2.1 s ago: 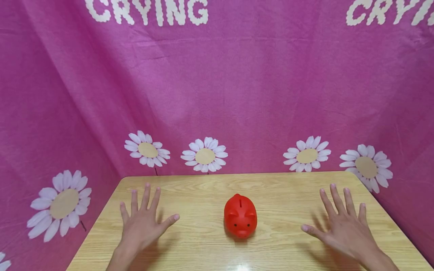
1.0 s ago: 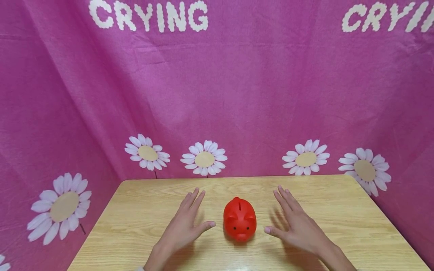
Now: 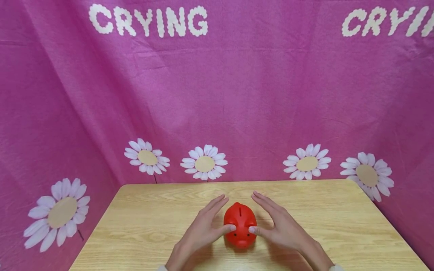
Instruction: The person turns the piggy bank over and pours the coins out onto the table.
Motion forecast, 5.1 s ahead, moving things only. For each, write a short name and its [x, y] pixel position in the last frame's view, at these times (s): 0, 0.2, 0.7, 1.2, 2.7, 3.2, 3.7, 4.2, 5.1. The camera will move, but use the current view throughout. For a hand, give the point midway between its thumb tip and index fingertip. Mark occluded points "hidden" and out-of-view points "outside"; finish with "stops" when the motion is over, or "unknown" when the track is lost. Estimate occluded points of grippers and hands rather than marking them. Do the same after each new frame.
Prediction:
red piggy bank: [240, 225] [240, 225] [240, 225] [240, 225] [240, 224] [240, 222] [240, 216] stops
left hand: [235, 208] [236, 208] [235, 210] [236, 213] [237, 219] [236, 212] [236, 208] stops
right hand: [251, 207] [251, 207] [249, 213] [248, 217] [247, 219] [248, 215] [250, 207] [253, 205] [251, 203]

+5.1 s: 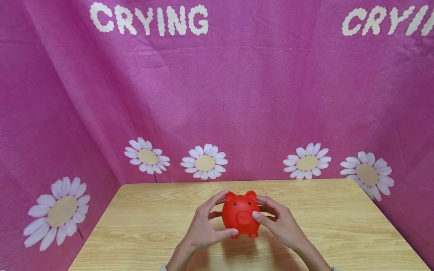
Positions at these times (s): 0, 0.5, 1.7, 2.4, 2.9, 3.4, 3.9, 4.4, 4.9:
black round plug: hidden [239, 230] [243, 228] [244, 229] [242, 221] [239, 218] [242, 218] [244, 215] [243, 215]
left hand: [236, 206] [230, 199] [234, 200] [237, 205] [232, 200] [230, 198] [232, 198] [238, 207] [239, 208]

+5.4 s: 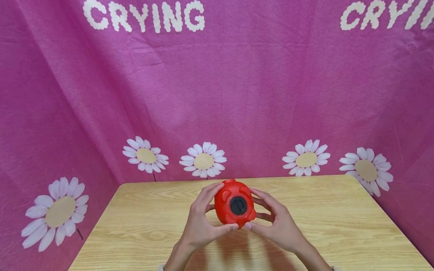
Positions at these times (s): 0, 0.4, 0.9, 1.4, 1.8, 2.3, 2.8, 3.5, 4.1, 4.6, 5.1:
black round plug: [238, 205] [243, 208] [245, 209] [247, 205] [247, 203] [245, 202] [244, 202] [243, 203] [243, 203] [245, 205] [247, 207]

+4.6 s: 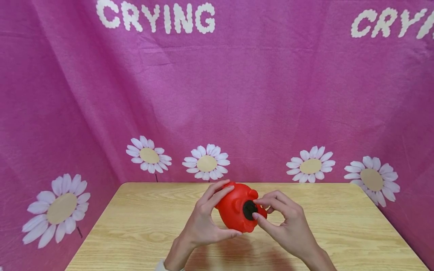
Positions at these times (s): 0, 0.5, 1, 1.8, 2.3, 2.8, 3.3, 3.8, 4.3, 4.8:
black round plug: [250, 210] [252, 212] [253, 213] [254, 217] [254, 219] [254, 217] stops

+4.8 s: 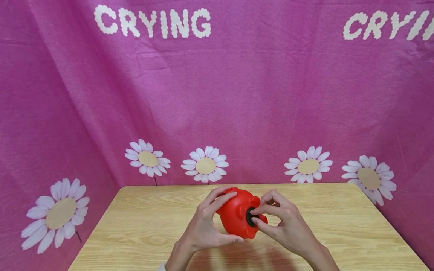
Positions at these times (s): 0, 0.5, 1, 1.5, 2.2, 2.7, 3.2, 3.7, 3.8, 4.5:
black round plug: [252, 217] [252, 217] [253, 218] [252, 217] [253, 217] [253, 218] [257, 213] [260, 212] [260, 212] [271, 215]
right hand: [253, 215] [253, 215] [254, 216] [254, 216] [254, 215] [253, 216] [259, 211] [261, 209] [262, 209] [272, 213]

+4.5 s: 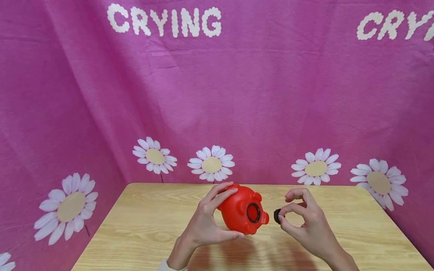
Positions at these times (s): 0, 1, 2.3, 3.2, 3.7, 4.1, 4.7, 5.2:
red piggy bank: [242, 209] [241, 209] [242, 210] [242, 210] [245, 212] [248, 215] [248, 219] [248, 219]
black round plug: [278, 216] [303, 223] [307, 233] [303, 239] [303, 239] [303, 239] hidden hidden
left hand: [243, 207] [243, 208] [243, 208] [244, 208] [246, 210] [248, 213] stops
right hand: [279, 214] [304, 222] [306, 226] [300, 221] [280, 208] [270, 203] [262, 200] [260, 199]

